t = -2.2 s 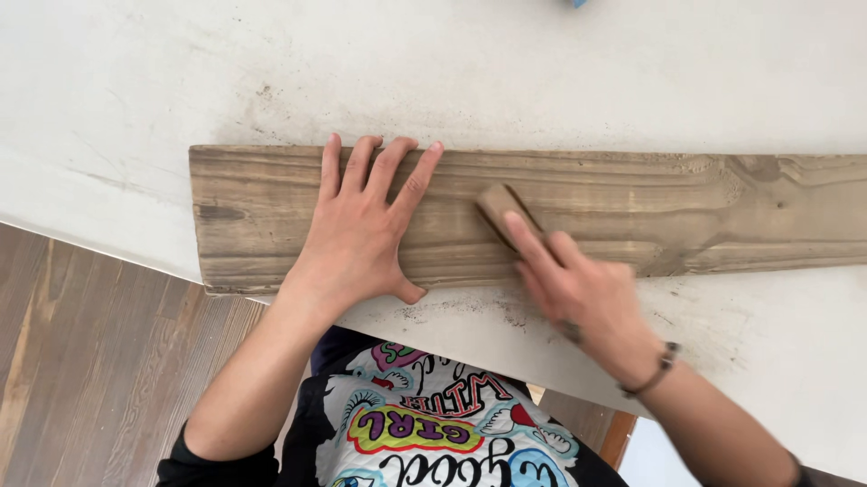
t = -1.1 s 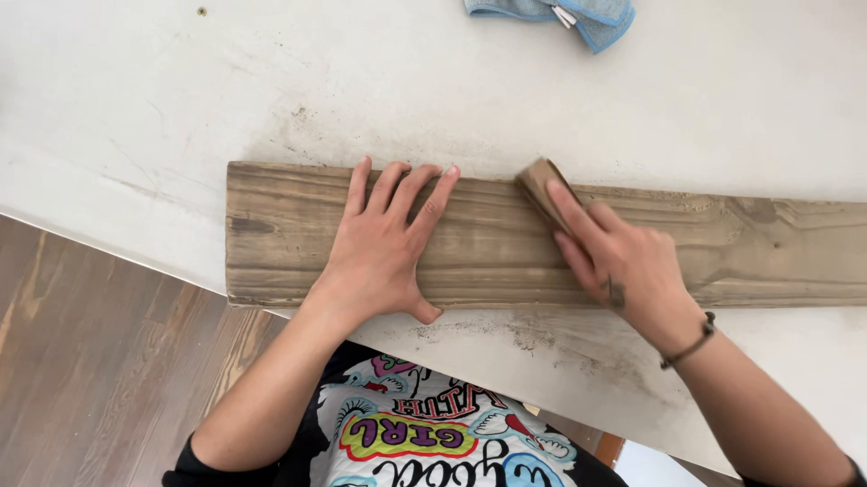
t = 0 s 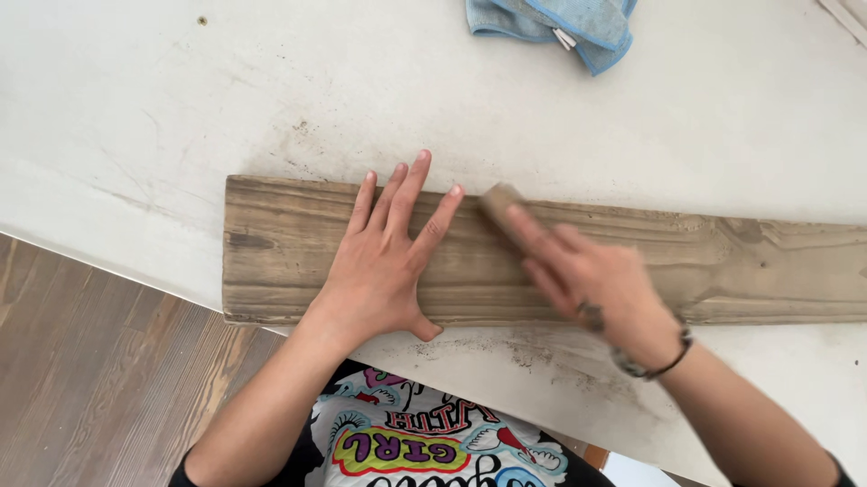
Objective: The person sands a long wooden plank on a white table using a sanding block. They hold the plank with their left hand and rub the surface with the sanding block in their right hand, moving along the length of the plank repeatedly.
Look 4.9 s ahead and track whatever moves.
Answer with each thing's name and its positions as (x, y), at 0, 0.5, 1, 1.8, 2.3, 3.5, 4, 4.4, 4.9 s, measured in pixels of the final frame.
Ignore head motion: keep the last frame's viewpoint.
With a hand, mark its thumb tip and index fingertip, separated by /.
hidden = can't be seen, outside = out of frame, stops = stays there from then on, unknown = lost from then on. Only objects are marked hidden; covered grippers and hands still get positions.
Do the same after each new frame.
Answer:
wooden sanding block with red sandpaper: (534, 239) (546, 223) (482, 274) (470, 319) (534, 330) (534, 329) (559, 317) (567, 294) (484, 318)
left hand: (432, 342)/(460, 190) (437, 343)/(464, 190) (433, 337)/(459, 187) (429, 333)/(446, 180) (425, 332)/(440, 177) (419, 326)/(434, 180) (433, 331)/(448, 181) (423, 333)/(447, 184) (452, 327)/(487, 181)
right hand: (526, 266)/(514, 212) (533, 247)/(530, 191) (474, 300)/(463, 257) (478, 336)/(451, 308) (531, 348)/(522, 320) (545, 332)/(498, 319) (584, 320)/(530, 312) (563, 322)/(569, 265) (463, 335)/(477, 292)

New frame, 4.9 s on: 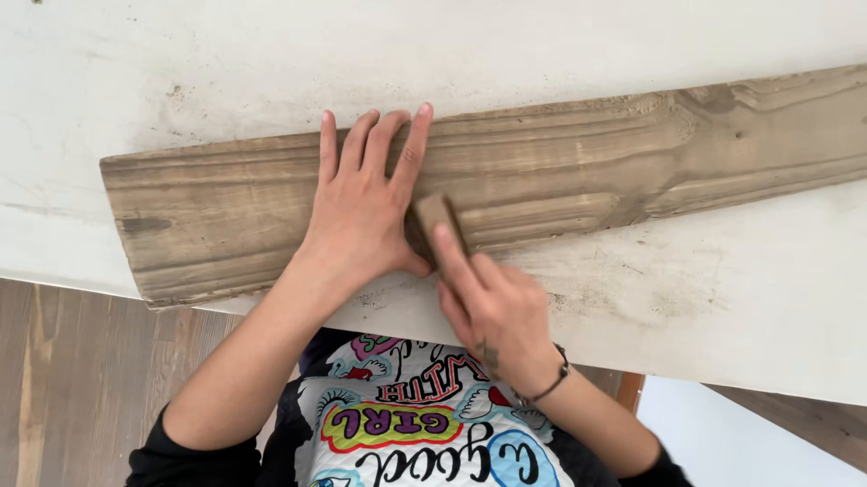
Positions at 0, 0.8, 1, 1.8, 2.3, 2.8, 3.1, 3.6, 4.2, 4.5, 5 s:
wooden sanding block with red sandpaper: (454, 257) (481, 242) (561, 255) (513, 295) (508, 298) (506, 300) (504, 300) (524, 209) (509, 189) (538, 192) (535, 168)
left hand: (429, 274)/(423, 109) (432, 277)/(432, 117) (445, 280)/(446, 118) (465, 260)/(482, 237) (457, 287)/(489, 247) (463, 289)/(493, 251) (443, 276)/(479, 246) (425, 276)/(426, 120) (422, 286)/(386, 136) (420, 293)/(386, 142) (417, 293)/(383, 144)
right hand: (439, 279)/(439, 232) (483, 257)/(469, 209) (572, 243)/(567, 188) (537, 251)/(457, 267) (515, 253)/(447, 252) (512, 261)/(454, 255) (506, 273)/(460, 252) (515, 215)/(515, 157) (501, 203)/(481, 151) (529, 206)/(507, 157) (518, 179)/(502, 125)

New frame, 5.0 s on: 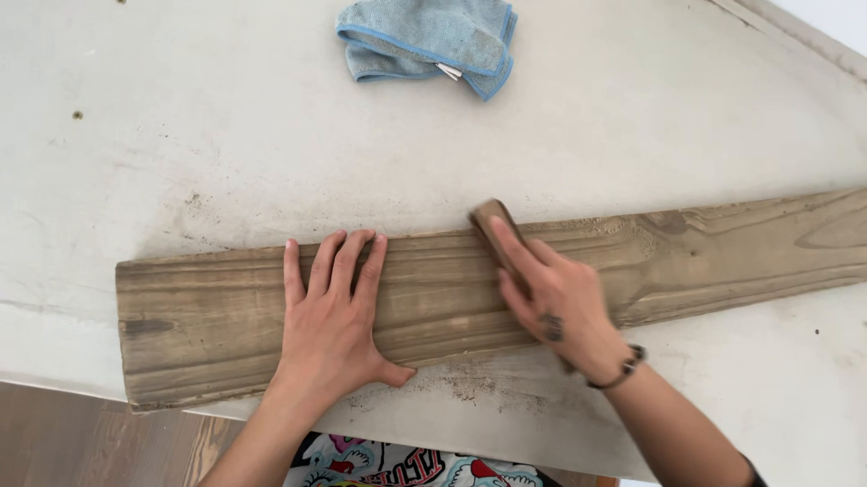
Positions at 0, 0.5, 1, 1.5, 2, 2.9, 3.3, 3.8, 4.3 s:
wooden sanding block with red sandpaper: (519, 268) (454, 263) (475, 310) (530, 314) (507, 314) (466, 359) (458, 368) (483, 378) (467, 375)
left hand: (402, 382)/(380, 239) (402, 380)/(376, 238) (402, 379)/(376, 235) (393, 378)/(363, 234) (393, 379)/(359, 232) (383, 376)/(353, 227) stops
right hand: (503, 276)/(489, 228) (439, 274)/(417, 229) (463, 325)/(440, 284) (520, 324)/(507, 282) (490, 321)/(493, 276) (457, 371)/(449, 326) (452, 377)/(442, 340) (481, 382)/(463, 353) (465, 374)/(445, 348)

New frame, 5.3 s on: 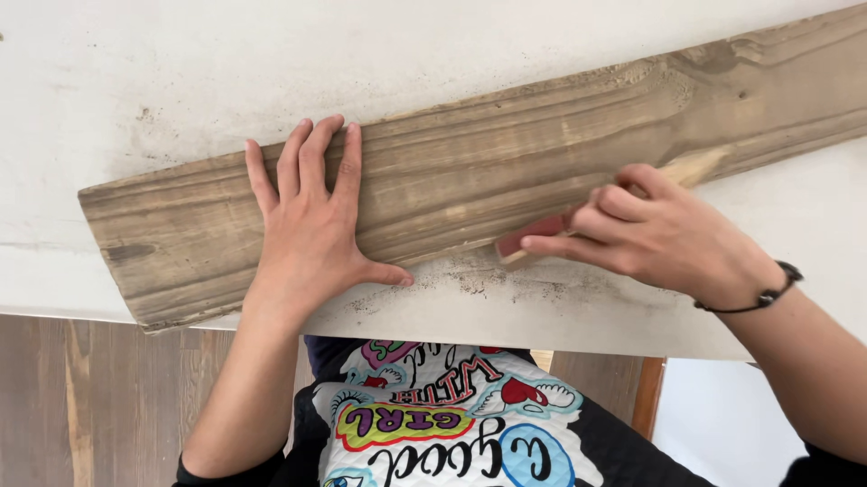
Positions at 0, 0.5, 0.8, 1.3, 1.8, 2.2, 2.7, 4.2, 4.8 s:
wooden sanding block with red sandpaper: (603, 214) (648, 208) (539, 233) (592, 217) (545, 237) (531, 268) (546, 276) (510, 200) (549, 178)
left hand: (415, 290)/(355, 126) (410, 288)/(358, 125) (346, 313)/(326, 134) (345, 305)/(323, 141) (453, 269)/(404, 115) (505, 267)/(528, 171) (488, 258)/(534, 190) (460, 284)/(416, 122) (463, 284)/(422, 123)
right hand: (605, 207)/(523, 233) (641, 198)/(559, 217) (524, 235)/(459, 254) (585, 217)/(520, 239) (559, 237)/(520, 208) (539, 243)/(505, 273) (556, 266)/(510, 239) (481, 204)/(466, 135) (537, 184)/(506, 130)

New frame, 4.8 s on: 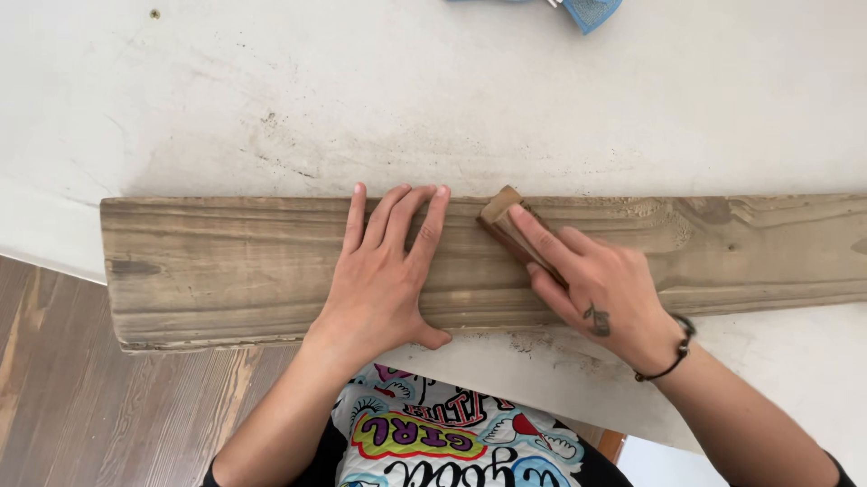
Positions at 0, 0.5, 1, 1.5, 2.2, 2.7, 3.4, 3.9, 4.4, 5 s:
wooden sanding block with red sandpaper: (549, 264) (562, 255) (521, 261) (539, 277) (512, 256) (523, 315) (525, 322) (496, 342) (589, 310) (546, 239)
long wooden plank: (480, 262) (480, 262) (480, 262) (480, 262) (480, 262) (480, 262) (480, 262) (480, 262) (457, 233) (440, 228)
left hand: (447, 343)/(444, 191) (454, 343)/(405, 195) (453, 342)/(409, 194) (455, 340)/(410, 192) (450, 338)/(406, 190) (442, 334)/(399, 185) (437, 338)/(388, 183) (429, 330)/(390, 180) (368, 310)/(332, 150) (438, 300)/(428, 142)
right hand: (537, 266)/(518, 211) (536, 253)/(533, 190) (496, 256)/(486, 195) (513, 282)/(503, 229) (485, 246)/(477, 191) (499, 324)/(484, 278) (502, 333)/(498, 280) (484, 337)/(466, 295) (572, 316)/(600, 260) (543, 247)/(514, 207)

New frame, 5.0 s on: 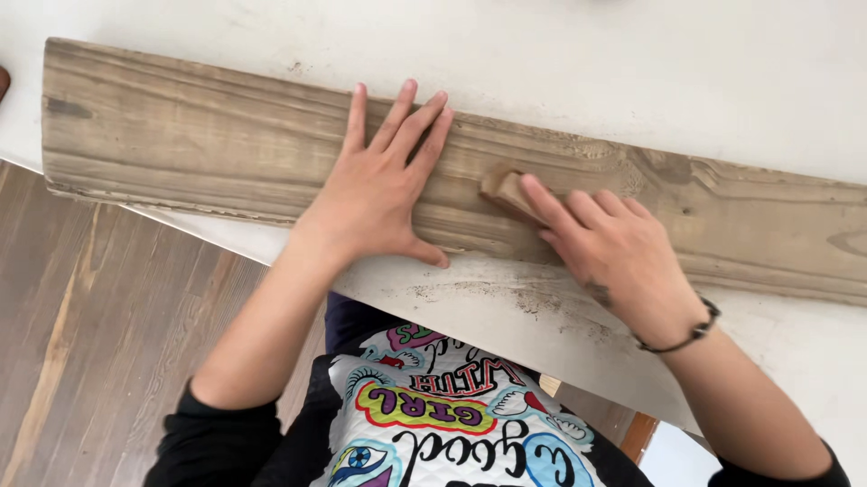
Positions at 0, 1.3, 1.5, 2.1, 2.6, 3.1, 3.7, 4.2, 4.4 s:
wooden sanding block with red sandpaper: (555, 221) (566, 196) (602, 227) (601, 189) (602, 225) (574, 224) (596, 177) (610, 176) (549, 170)
left hand: (442, 269)/(450, 110) (450, 278)/(467, 122) (453, 280)/(469, 121) (445, 282)/(458, 122) (443, 287)/(457, 128) (440, 289)/(455, 128) (441, 291)/(446, 131) stops
right hand: (553, 229)/(527, 184) (551, 199)/(496, 218) (570, 262)/(533, 253) (587, 190)/(529, 184) (576, 235)/(535, 222) (541, 238)/(496, 238) (563, 176)/(524, 160) (582, 178)/(540, 165) (505, 178)/(470, 156)

